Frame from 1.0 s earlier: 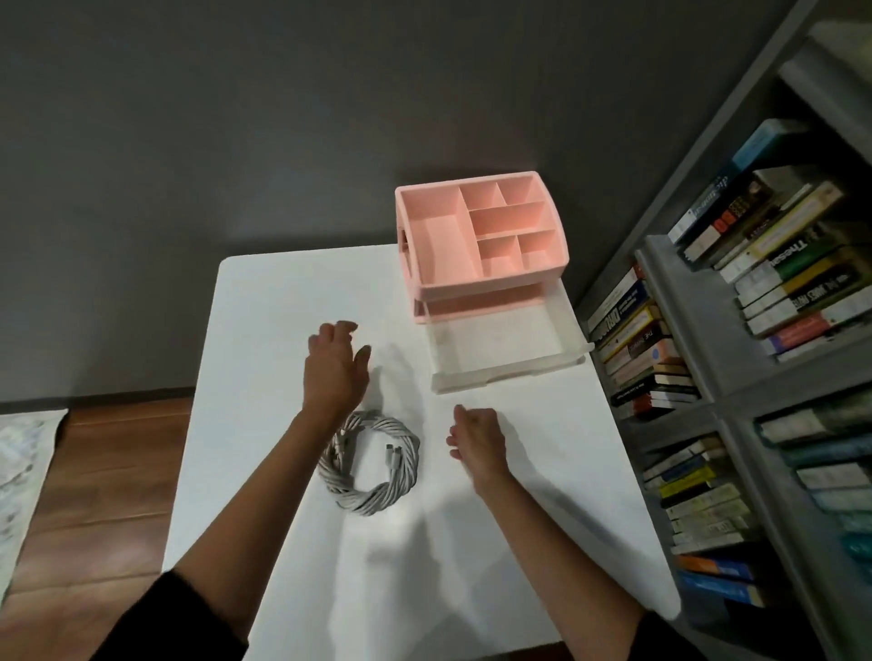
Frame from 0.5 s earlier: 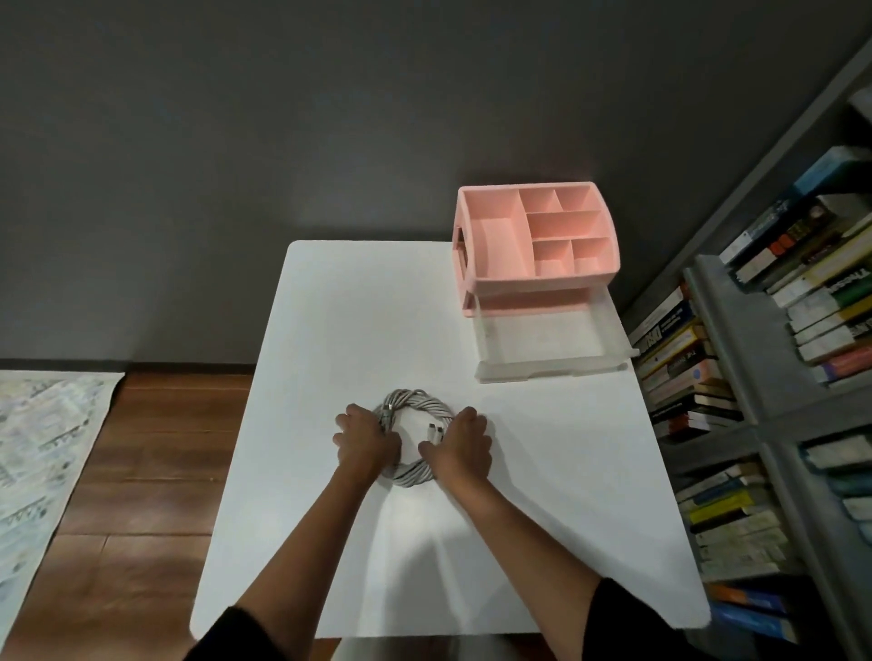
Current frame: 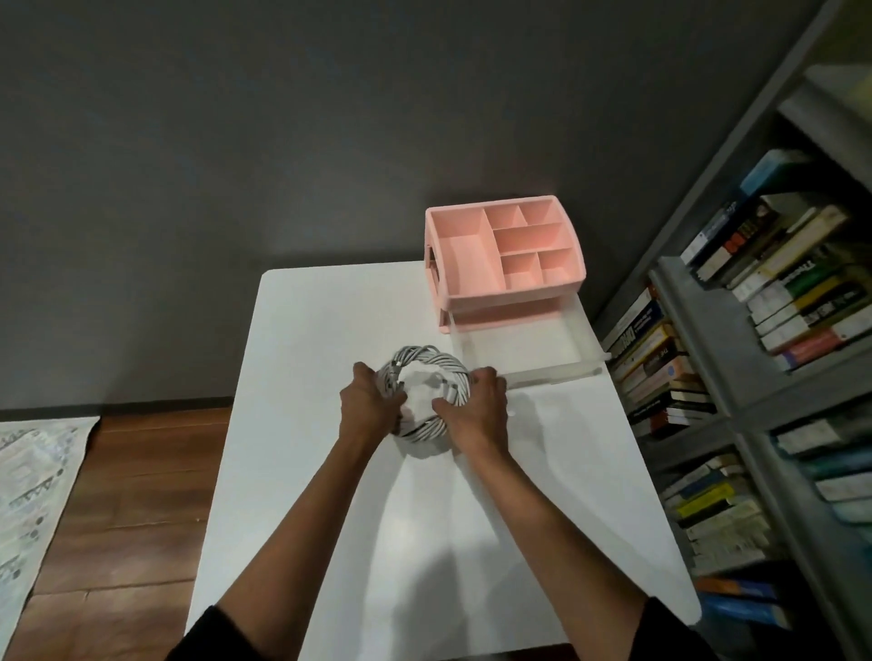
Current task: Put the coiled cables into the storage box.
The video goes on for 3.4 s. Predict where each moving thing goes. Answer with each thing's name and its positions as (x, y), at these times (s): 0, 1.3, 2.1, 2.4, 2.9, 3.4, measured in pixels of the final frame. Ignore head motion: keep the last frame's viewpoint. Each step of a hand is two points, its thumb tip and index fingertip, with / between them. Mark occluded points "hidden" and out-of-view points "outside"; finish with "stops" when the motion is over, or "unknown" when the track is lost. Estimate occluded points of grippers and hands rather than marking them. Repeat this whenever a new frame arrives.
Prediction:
coiled grey and white cables: (422, 393) (524, 322) (530, 299) (530, 299) hidden hidden
translucent plastic drawer: (523, 343) (523, 343) (527, 345) (517, 330) (510, 314) (508, 310)
left hand: (402, 389)/(377, 382) (493, 339)/(469, 322) (459, 266)/(436, 238) (442, 271)/(438, 243) (443, 271)/(439, 243) (439, 277)/(438, 243)
right hand: (434, 400)/(467, 382) (525, 339)/(547, 327) (530, 363)/(520, 377) (519, 337)/(506, 347) (511, 311)/(506, 319) (510, 305)/(504, 313)

